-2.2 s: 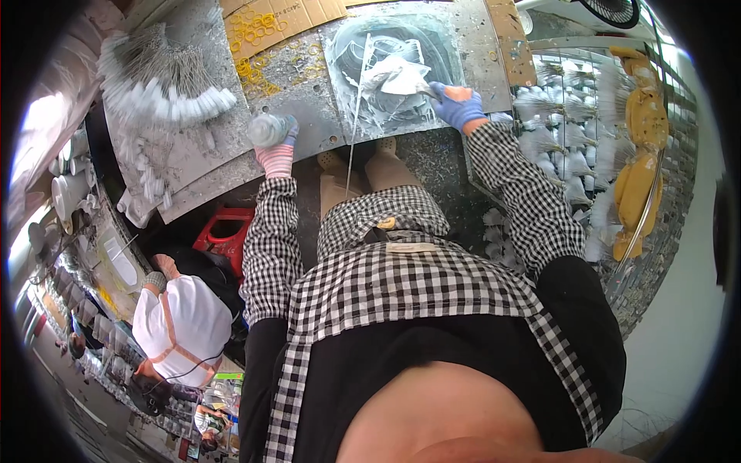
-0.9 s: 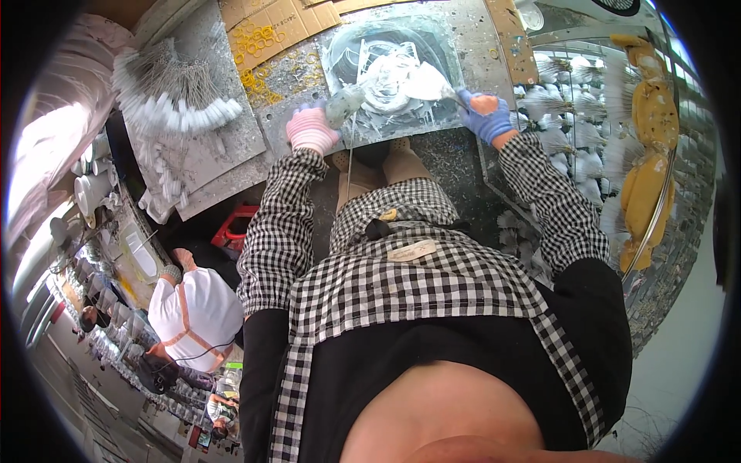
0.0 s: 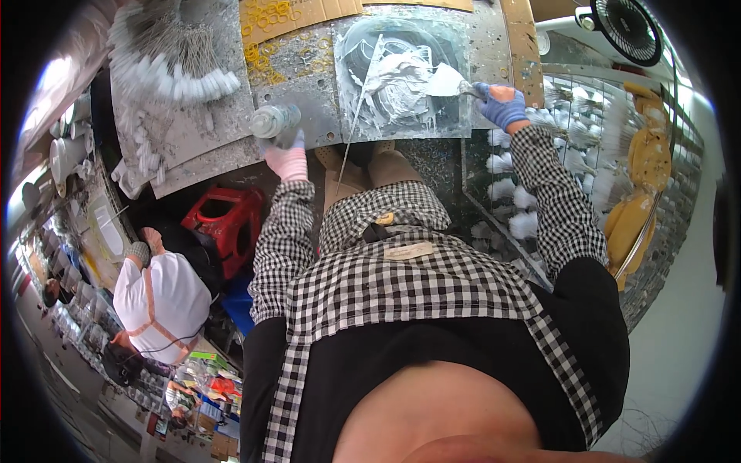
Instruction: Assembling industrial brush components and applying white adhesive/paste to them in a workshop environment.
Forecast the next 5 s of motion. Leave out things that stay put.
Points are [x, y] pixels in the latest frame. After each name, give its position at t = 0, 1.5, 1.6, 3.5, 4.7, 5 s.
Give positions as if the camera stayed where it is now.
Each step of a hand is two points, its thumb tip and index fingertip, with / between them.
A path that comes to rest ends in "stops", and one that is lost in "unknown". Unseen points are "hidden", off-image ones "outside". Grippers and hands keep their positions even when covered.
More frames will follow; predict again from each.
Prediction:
metal putty scraper: [457, 84] [443, 102] [435, 110] hidden [486, 117] [443, 85]
long thin metal rod: [359, 106] [358, 128] [356, 130] [393, 160] [400, 133] [365, 133]
left hand: [299, 129]/[277, 122] [348, 164]/[348, 163] [347, 165]/[347, 164] [402, 178]/[398, 177] [399, 166]/[395, 161] [357, 180]/[352, 177]
right hand: [478, 96]/[480, 91] [467, 99]/[466, 94] [458, 114]/[457, 107] [510, 114]/[499, 119] [499, 131]/[503, 130] [455, 93]/[469, 94]

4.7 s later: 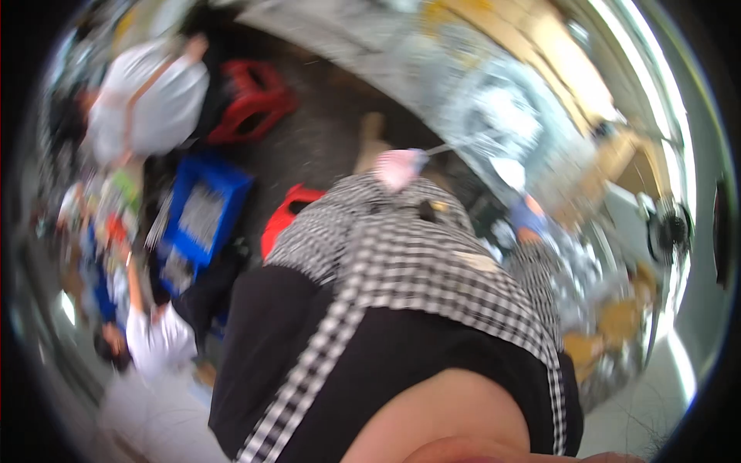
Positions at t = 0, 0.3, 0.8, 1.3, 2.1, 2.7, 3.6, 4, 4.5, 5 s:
metal putty scraper: [515, 182] [504, 135] [542, 121] [521, 82] [511, 121] [517, 138] [491, 126] [504, 103] [493, 109] [479, 103]
long thin metal rod: [454, 145] [436, 124] [450, 128] [455, 131] [451, 107] [440, 110] [452, 119] [448, 119] [443, 129] [438, 134]
left hand: [423, 168]/[422, 162] [385, 154]/[381, 149] [389, 152]/[384, 147] [391, 152]/[386, 146] [389, 138]/[385, 134] [387, 137]/[380, 134] [392, 134]/[386, 131] [396, 132]/[390, 128] [399, 139]/[394, 134] [396, 142]/[393, 138]
right hand: [519, 199]/[520, 200] [510, 147]/[517, 155] [557, 134]/[564, 137] [536, 82]/[541, 81] [529, 132]/[535, 134] [525, 149]/[533, 158] [493, 136]/[499, 144] [506, 108]/[516, 113] [502, 120]/[504, 118] [490, 115]/[495, 115]

